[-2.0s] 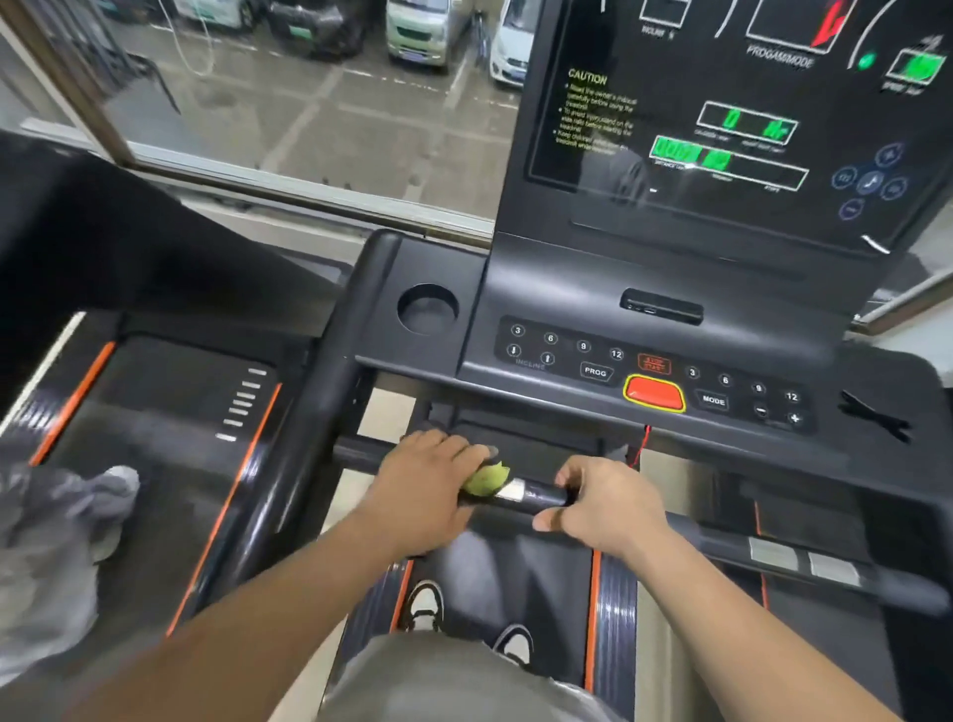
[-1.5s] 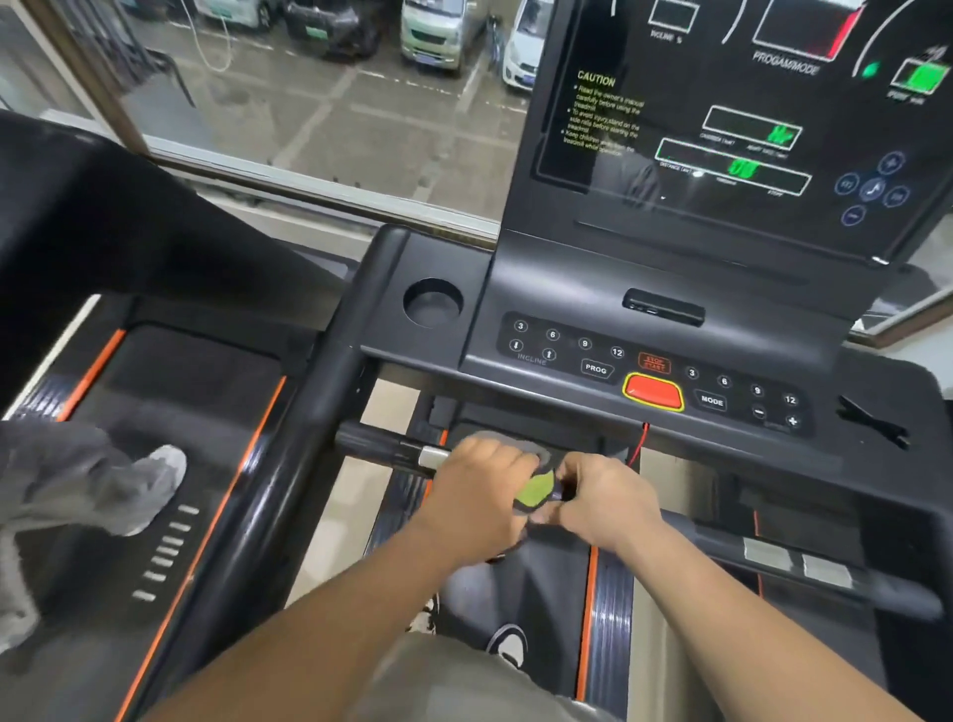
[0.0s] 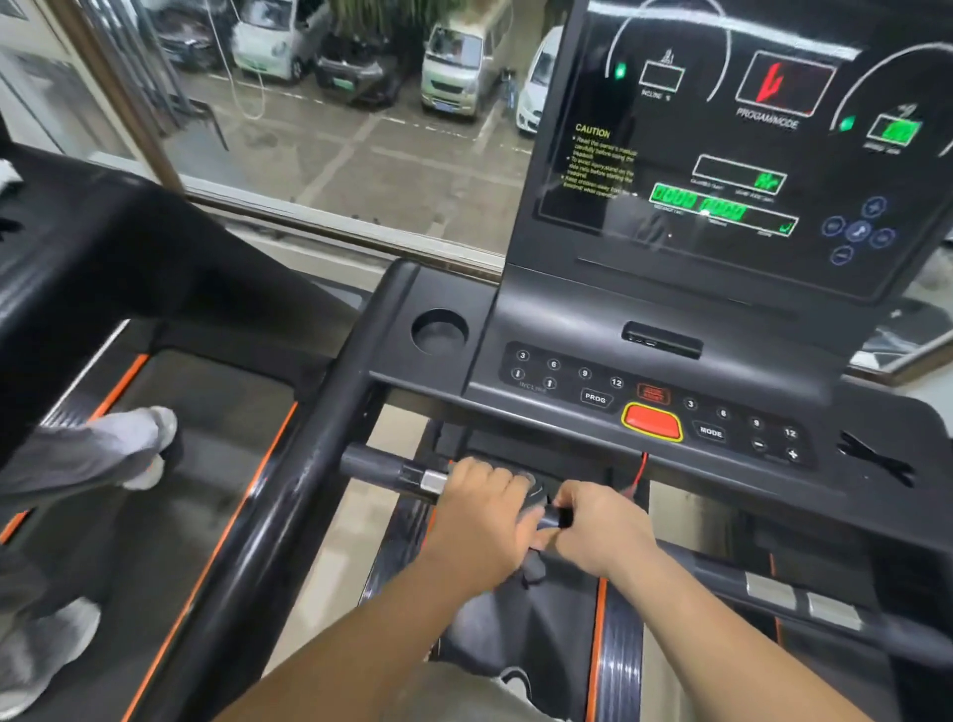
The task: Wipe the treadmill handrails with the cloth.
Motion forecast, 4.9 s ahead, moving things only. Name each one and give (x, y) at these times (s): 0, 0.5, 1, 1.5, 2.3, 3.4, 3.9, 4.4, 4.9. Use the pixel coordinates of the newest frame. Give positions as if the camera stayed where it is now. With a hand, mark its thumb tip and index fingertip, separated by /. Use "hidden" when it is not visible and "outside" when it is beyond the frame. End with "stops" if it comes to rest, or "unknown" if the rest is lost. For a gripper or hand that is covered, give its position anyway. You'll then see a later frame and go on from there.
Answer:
gray and green cleaning cloth: (524, 494) (494, 481) (506, 477) (417, 500) (436, 520) (403, 502) (398, 453) (517, 482) (538, 487)
left hand: (536, 507)/(524, 490) (512, 498)/(505, 486) (522, 508)/(512, 511) (437, 436)/(422, 453) (450, 447)/(445, 452) (420, 438)/(412, 453) (411, 485)/(408, 470) (562, 541)/(552, 508) (573, 578)/(556, 516)
right hand: (534, 532)/(558, 509) (527, 535)/(555, 503) (528, 534)/(557, 508) (526, 533)/(558, 506) (528, 536)/(550, 505) (471, 523)/(494, 490) (476, 513)/(490, 486) (576, 546)/(593, 531) (587, 538)/(592, 526)

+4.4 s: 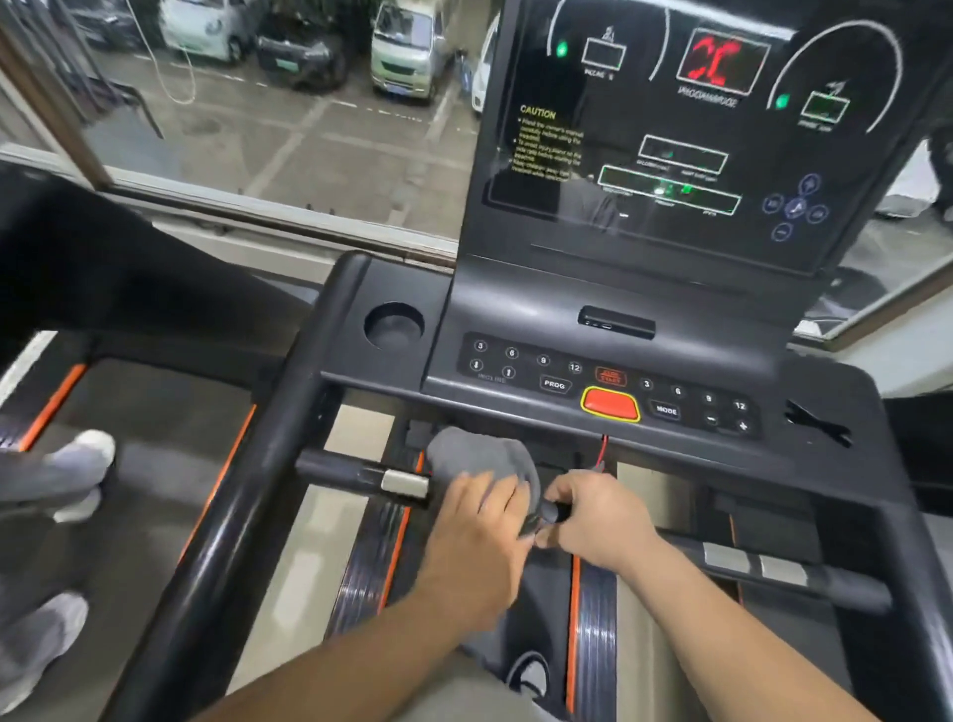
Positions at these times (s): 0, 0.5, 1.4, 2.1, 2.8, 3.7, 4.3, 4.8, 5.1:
gray and green cleaning cloth: (481, 476) (502, 479) (537, 540) (519, 492) (542, 527) (534, 501) (557, 503) (648, 523) (658, 545)
left hand: (529, 532)/(517, 499) (540, 567)/(522, 507) (562, 480)/(535, 482) (543, 551)/(534, 523) (576, 506)/(539, 503) (552, 540)/(549, 508) (546, 487)/(535, 516) (683, 583)/(659, 531) (683, 511)/(646, 515)
right hand: (543, 535)/(559, 518) (553, 526)/(558, 514) (603, 547)/(611, 518) (601, 545)/(608, 509) (601, 542)/(614, 519) (600, 545)/(608, 506) (642, 568)/(644, 498) (708, 573)/(710, 555) (707, 569)/(713, 563)

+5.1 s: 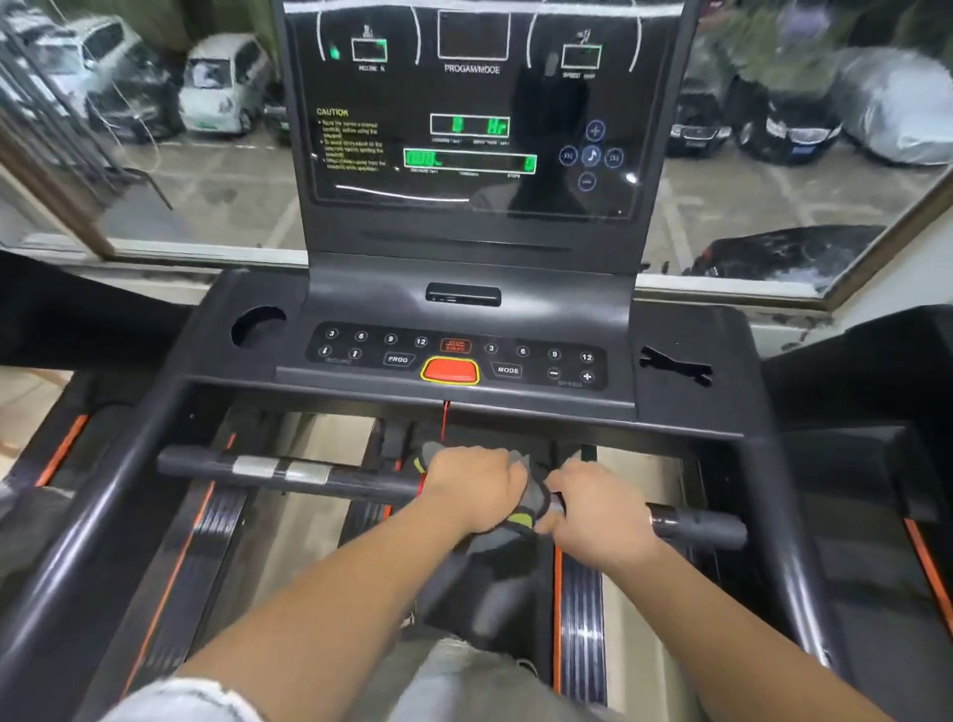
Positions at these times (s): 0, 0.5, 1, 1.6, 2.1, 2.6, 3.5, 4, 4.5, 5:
gray and green cleaning cloth: (499, 499) (481, 471) (482, 474) (460, 587) (486, 529) (466, 447) (523, 474) (520, 499) (530, 497) (544, 540)
left hand: (516, 462)/(494, 472) (515, 501)/(500, 484) (504, 514)/(500, 490) (434, 560)/(443, 560) (469, 528)/(484, 517) (476, 473)/(470, 441) (559, 529)/(536, 511) (537, 577)/(528, 546) (557, 577)/(539, 545) (576, 501)/(556, 490)
right hand: (543, 516)/(551, 510) (547, 510)/(558, 506) (542, 509)/(548, 501) (535, 508)/(540, 481) (532, 507)/(537, 476) (556, 529)/(562, 479) (599, 511)/(596, 494) stops

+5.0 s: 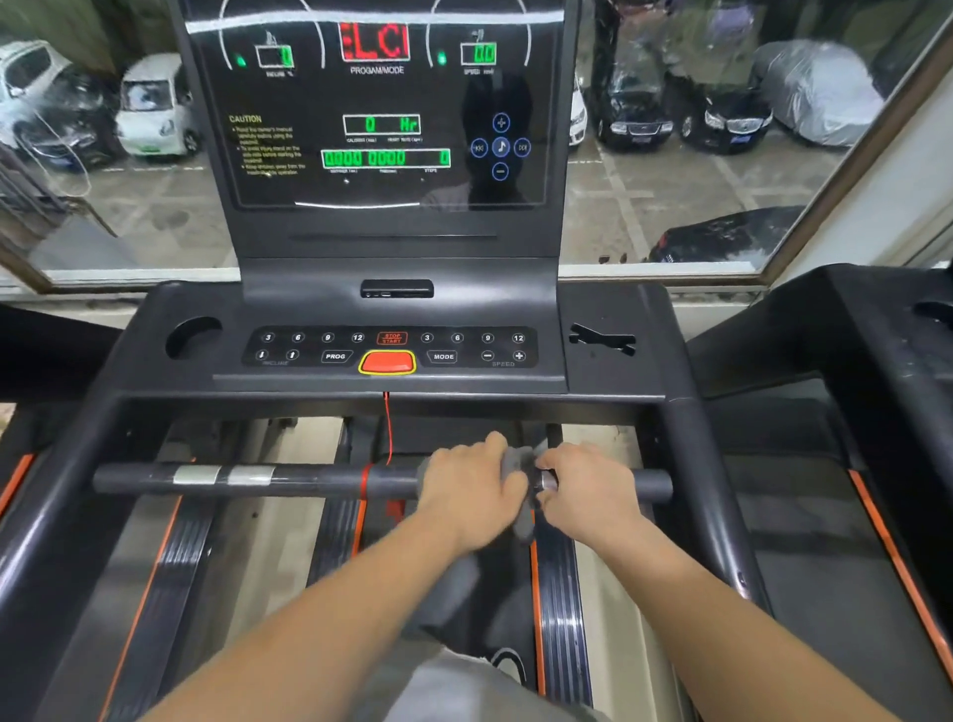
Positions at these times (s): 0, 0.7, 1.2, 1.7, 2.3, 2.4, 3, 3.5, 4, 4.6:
gray and green cleaning cloth: (484, 514) (476, 472) (534, 501) (546, 511) (591, 515) (586, 470) (614, 459) (614, 469) (612, 466) (606, 457)
left hand: (511, 473)/(494, 466) (513, 526)/(491, 476) (548, 471)/(511, 464) (567, 460)/(540, 456) (604, 506)/(580, 473) (619, 516)/(599, 470) (644, 510)/(632, 466) (635, 519)/(625, 473) (633, 523)/(618, 478) (634, 517)/(618, 467)
right hand: (541, 484)/(536, 464) (571, 506)/(576, 470) (594, 492)/(585, 473) (607, 492)/(594, 485) (670, 467)/(713, 466) (672, 468)/(709, 467) (686, 464)/(709, 464) stops

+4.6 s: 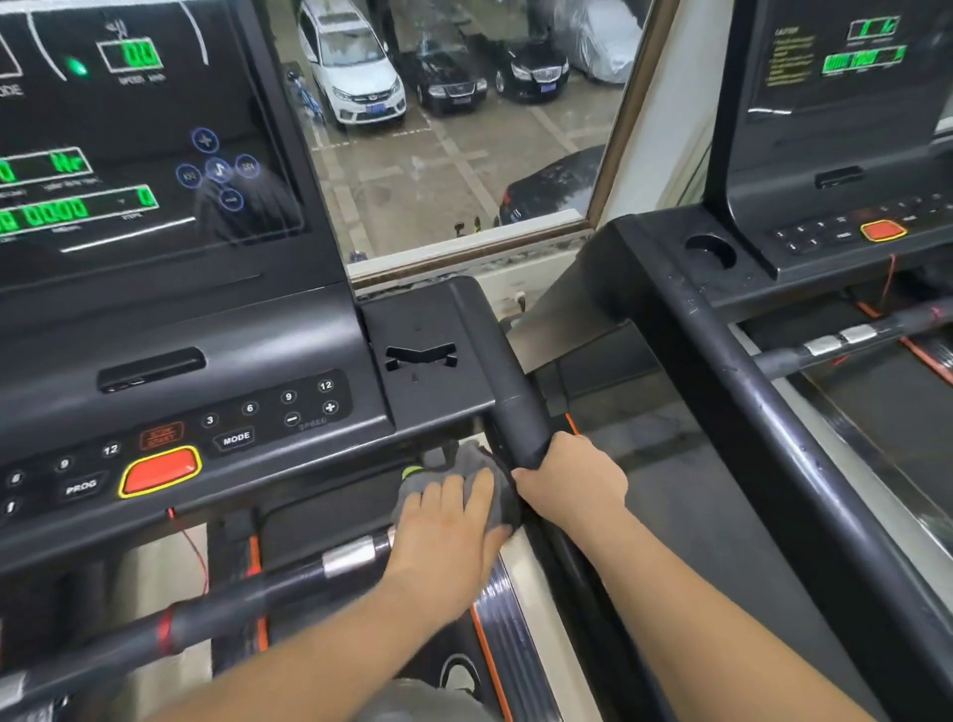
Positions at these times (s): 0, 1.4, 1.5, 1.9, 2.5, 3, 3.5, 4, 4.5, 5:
gray and green cleaning cloth: (454, 484) (300, 599) (306, 567) (430, 526) (415, 533) (313, 563) (292, 593) (309, 539) (458, 484) (479, 498)
left hand: (494, 538)/(469, 488) (283, 581)/(286, 558) (290, 573)/(283, 567) (424, 561)/(416, 510) (399, 524)/(387, 514) (319, 578)/(318, 562) (269, 544)/(266, 549) (339, 588)/(339, 568) (482, 575)/(490, 500) (502, 523)/(477, 470)
right hand: (524, 465)/(551, 455) (467, 530)/(469, 514) (470, 516)/(468, 514) (472, 518)/(470, 508) (462, 521)/(455, 497) (458, 528)/(452, 502) (383, 547)/(391, 529) (480, 475)/(490, 443) (528, 468)/(558, 458) (527, 464)/(560, 451)

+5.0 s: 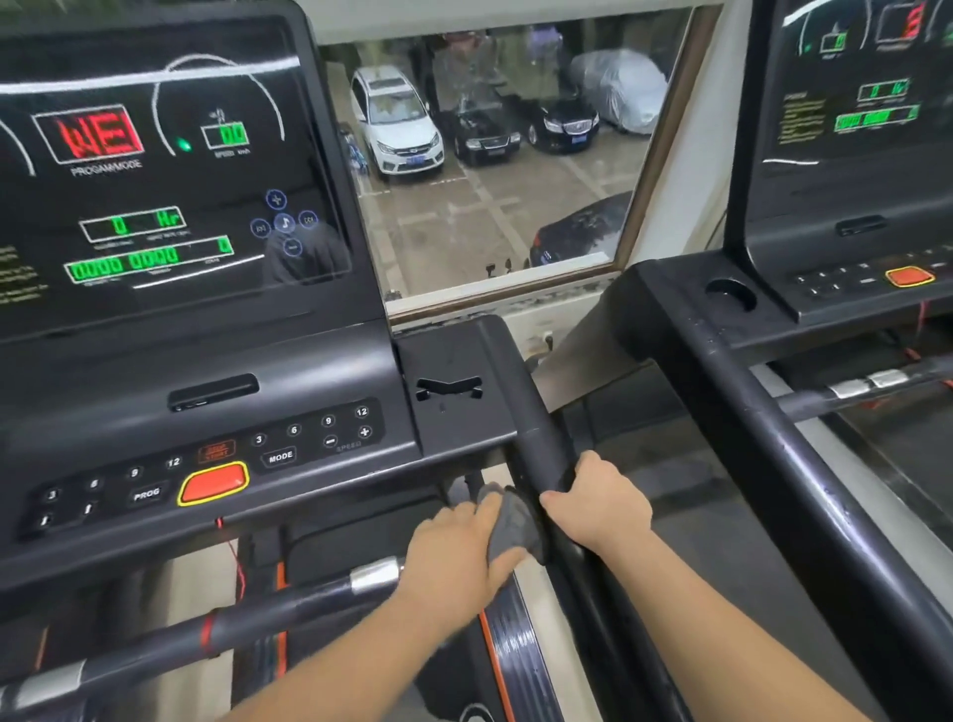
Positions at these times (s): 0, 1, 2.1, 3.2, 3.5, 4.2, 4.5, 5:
gray and green cleaning cloth: (499, 524) (476, 343) (458, 389) (463, 404) (450, 391) (460, 408) (446, 403) (464, 379)
left hand: (521, 549)/(498, 497) (511, 367)/(500, 327) (464, 428)/(467, 391) (486, 393)/(473, 385) (478, 428)/(469, 408) (485, 396)/(471, 391) (475, 450)/(469, 427) (496, 400)/(486, 359)
right hand: (546, 493)/(579, 482) (517, 416)/(535, 411) (517, 415)/(537, 408) stops

